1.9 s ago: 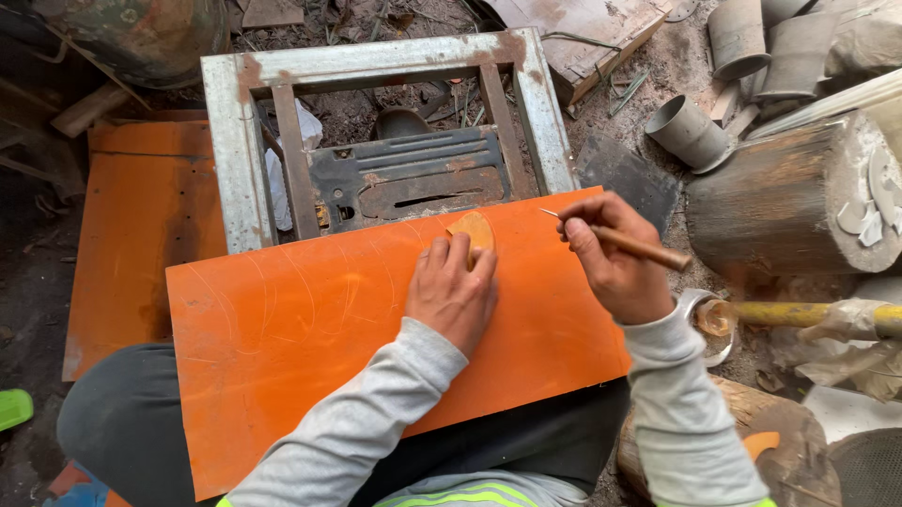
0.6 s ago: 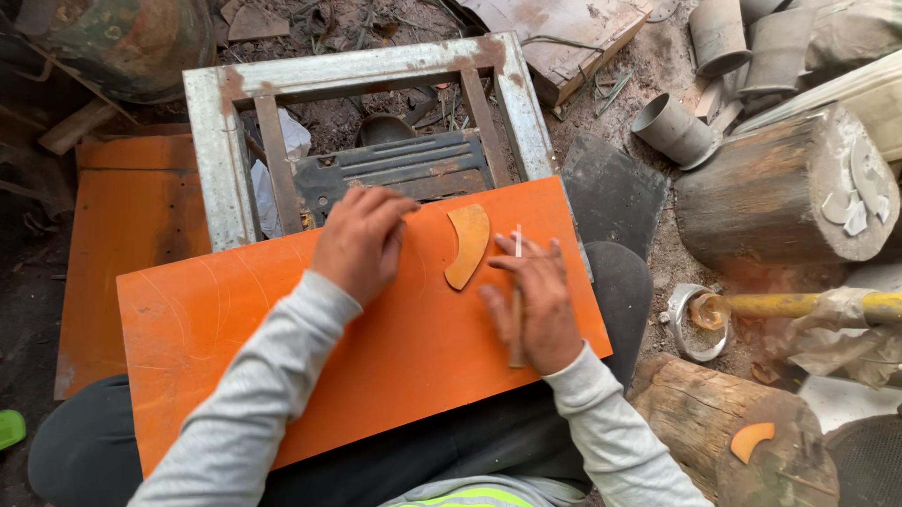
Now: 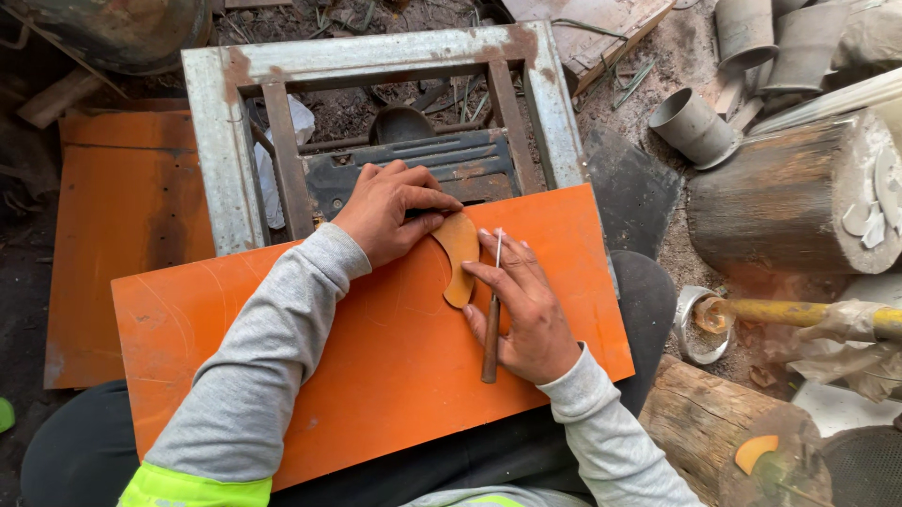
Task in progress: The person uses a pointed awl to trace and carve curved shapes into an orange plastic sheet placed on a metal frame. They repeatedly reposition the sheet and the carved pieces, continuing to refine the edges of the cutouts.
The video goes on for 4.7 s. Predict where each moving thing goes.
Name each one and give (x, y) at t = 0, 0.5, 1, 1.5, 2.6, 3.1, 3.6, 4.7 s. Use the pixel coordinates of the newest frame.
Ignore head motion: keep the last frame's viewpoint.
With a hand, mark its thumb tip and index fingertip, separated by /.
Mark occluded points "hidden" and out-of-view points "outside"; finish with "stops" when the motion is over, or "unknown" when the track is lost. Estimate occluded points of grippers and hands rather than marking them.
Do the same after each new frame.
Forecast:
left hand: (439, 221)/(457, 208) (443, 218)/(459, 208) (442, 220)/(458, 208) (442, 221)/(459, 208) (441, 222)/(457, 212) (442, 222)/(457, 210) (441, 222)/(456, 211) (461, 301)/(472, 253)

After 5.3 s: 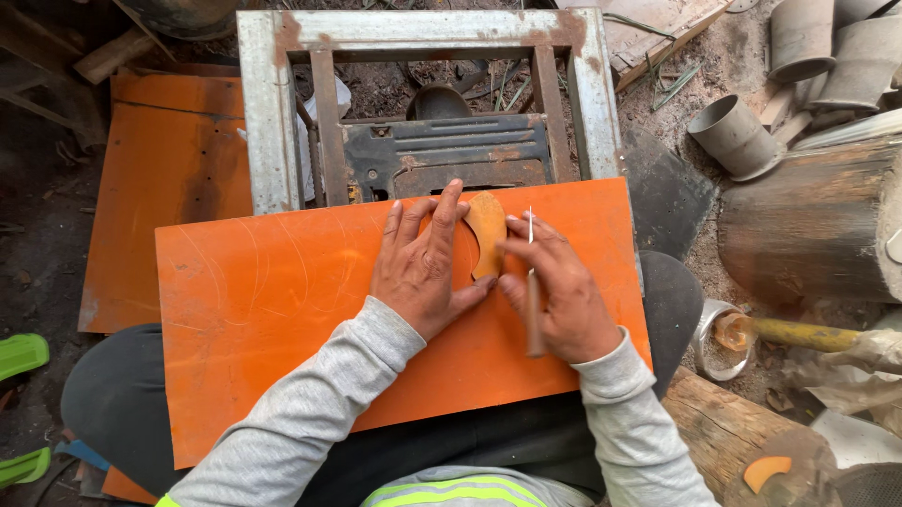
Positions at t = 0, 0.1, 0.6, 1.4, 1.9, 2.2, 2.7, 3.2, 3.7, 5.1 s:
curved yellow-orange template: (489, 235) (491, 234) (486, 233) (490, 258) (479, 258) (435, 375) (519, 339) (538, 219) (533, 235) (533, 231)
awl with brown handle: (533, 287) (574, 279) (515, 204) (496, 212) (616, 265) (615, 267) (639, 282) (562, 272) stops
left hand: (487, 282)/(453, 179) (488, 284)/(453, 181) (486, 288)/(456, 187) (490, 282)/(445, 183) (480, 300)/(467, 235) (425, 431)/(430, 369) (506, 316)/(503, 314) (501, 183)/(514, 166) (498, 182)/(513, 177) (504, 172)/(518, 166)
right hand: (504, 276)/(503, 245) (537, 246)/(532, 212) (482, 220)/(490, 235) (453, 216)/(476, 215) (582, 250)/(571, 242) (582, 251)/(570, 241) (619, 252)/(603, 241) (531, 267)/(545, 231) (516, 279)/(538, 244) (518, 279)/(533, 245)

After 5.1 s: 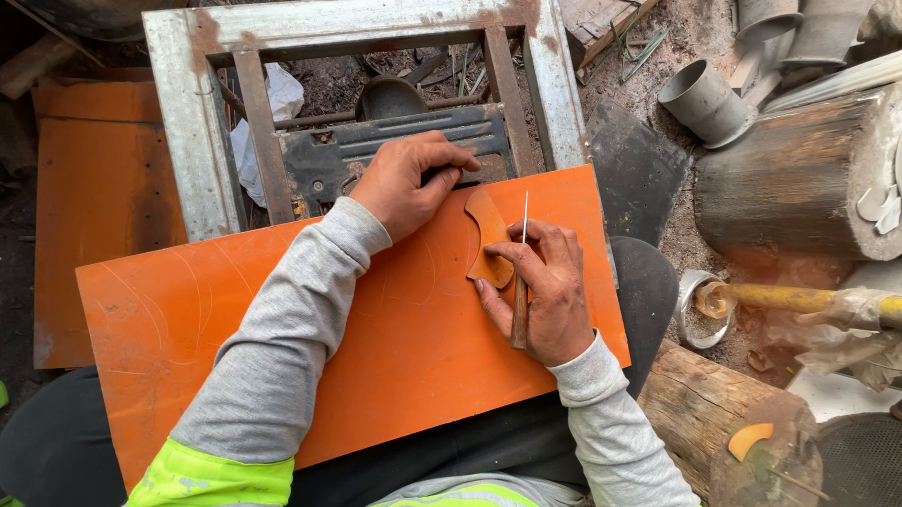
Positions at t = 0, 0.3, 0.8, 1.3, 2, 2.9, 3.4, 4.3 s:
awl with brown handle: (521, 276) (523, 277) (522, 275) (519, 273) (521, 279) (559, 215) (563, 295) (532, 351)
left hand: (457, 174)/(472, 166) (466, 195)/(478, 184) (466, 194)/(477, 185) (467, 195)/(475, 187) (478, 275)/(487, 232) (485, 281)/(485, 231) (479, 283)/(482, 234) (470, 264)/(477, 245)
right hand: (482, 284)/(493, 249) (484, 283)/(493, 249) (481, 280)/(491, 248) (480, 280)/(490, 247) (492, 280)/(494, 247) (521, 199)/(513, 197) (538, 267)/(533, 262) (499, 316)/(494, 305)

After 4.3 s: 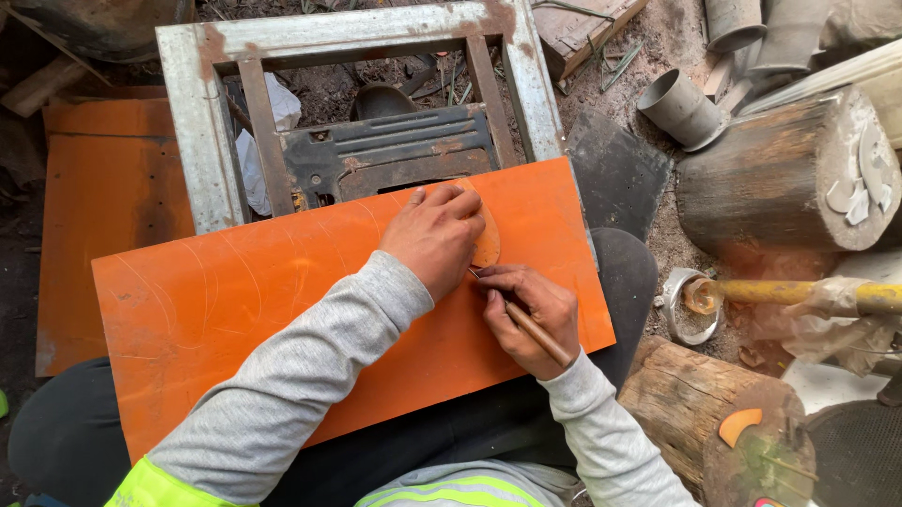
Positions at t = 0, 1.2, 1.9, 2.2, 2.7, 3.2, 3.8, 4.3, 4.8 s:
orange sheet with curved scribe marks: (352, 315) (357, 310) (354, 312) (355, 312) (357, 307) (354, 308) (361, 312) (334, 341) (363, 328)
curved yellow-orange template: (486, 231) hidden hidden (480, 221) (466, 216) (476, 217) (435, 209) (497, 247) (512, 243)
awl with brown handle: (524, 321) (469, 111) (554, 96) (549, 171) (492, 179) (568, 212) (608, 272) (569, 311) (600, 333)
left hand: (465, 248)/(470, 230) (496, 247)/(486, 221) (484, 241)/(481, 212) (480, 256)/(466, 193) (478, 254)/(452, 177) (478, 255)/(455, 177) (401, 230)/(402, 208) (490, 202)/(501, 184) (310, 266)/(305, 241)
right hand: (493, 291)/(487, 280) (454, 149)/(459, 153) (519, 120)/(520, 128) (510, 197)/(510, 199) (470, 215)/(470, 215) (521, 199)/(512, 191) (584, 242)/(572, 230) (551, 273)/(541, 265) (573, 306)/(583, 284)

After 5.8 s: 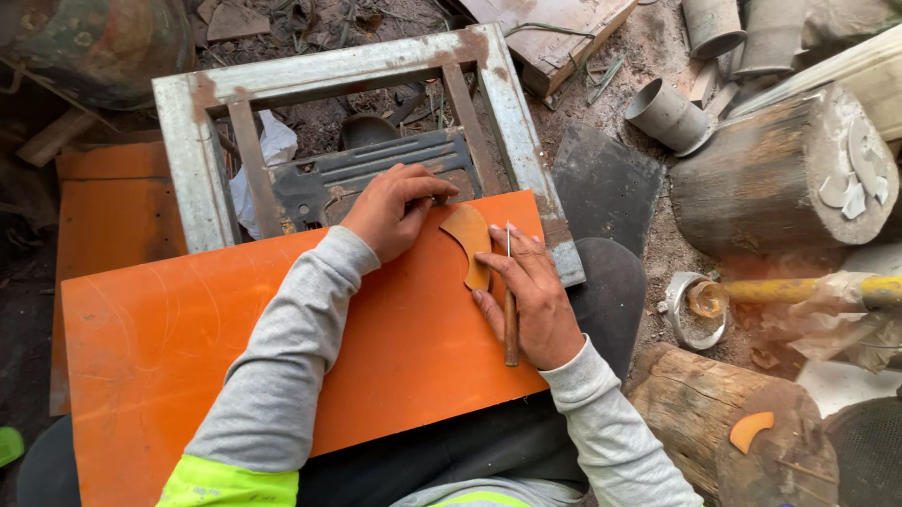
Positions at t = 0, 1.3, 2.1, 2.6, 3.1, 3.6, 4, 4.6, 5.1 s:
awl with brown handle: (510, 300) (511, 301) (513, 295) (513, 296) (523, 297) (551, 202) (546, 199) (537, 329) (521, 346)
left hand: (430, 200)/(455, 193) (451, 205)/(464, 198) (458, 205)/(468, 193) (458, 205)/(467, 193) (474, 278)/(475, 239) (475, 291)/(469, 236) (476, 288)/(470, 237) (475, 288)/(468, 239) (468, 276)/(473, 255)
right hand: (478, 292)/(482, 255) (477, 293)/(479, 261) (479, 288)/(480, 257) (479, 288)/(480, 259) (498, 276)/(490, 243) (510, 194)/(501, 195) (504, 195)/(492, 196) (513, 295)/(506, 295) (494, 317)/(485, 303)

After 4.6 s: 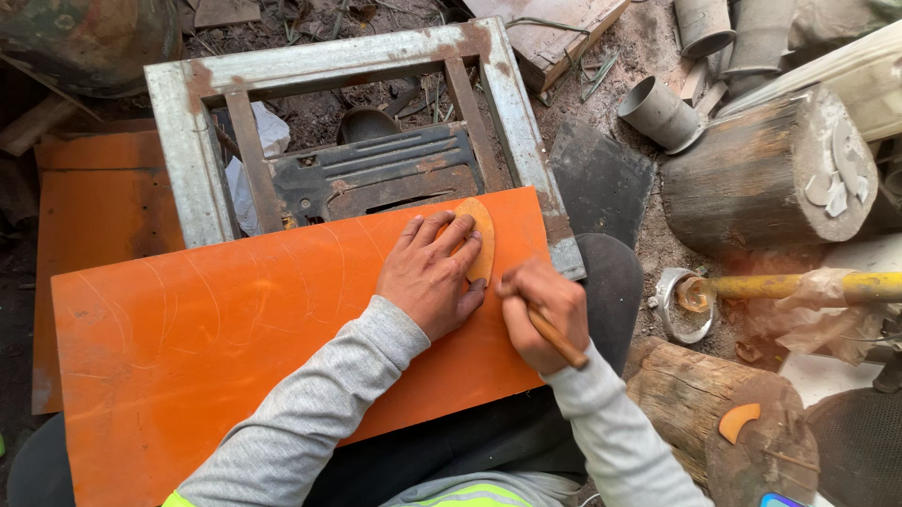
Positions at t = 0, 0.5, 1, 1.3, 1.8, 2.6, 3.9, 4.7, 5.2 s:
curved yellow-orange template: (482, 239) (484, 243) (483, 239) (473, 228) (471, 224) (478, 237) (477, 258) stops
awl with brown handle: (543, 327) (527, 344) (608, 310) (534, 185) (480, 144) (577, 161) (450, 176) (468, 198) (497, 236)
left hand: (479, 285)/(472, 237) (472, 273)/(476, 253) (469, 278)/(475, 256) (479, 277)/(481, 251) (484, 274)/(482, 254) (477, 285)/(478, 246) (480, 283)/(442, 206) stops
right hand: (518, 293)/(511, 292) (500, 316)/(490, 301) (567, 276)/(556, 272) (487, 188)/(484, 188) (443, 162)/(457, 187) (520, 184)/(524, 188) (458, 213)/(463, 207) (467, 235)/(461, 225) (470, 234)/(463, 227)

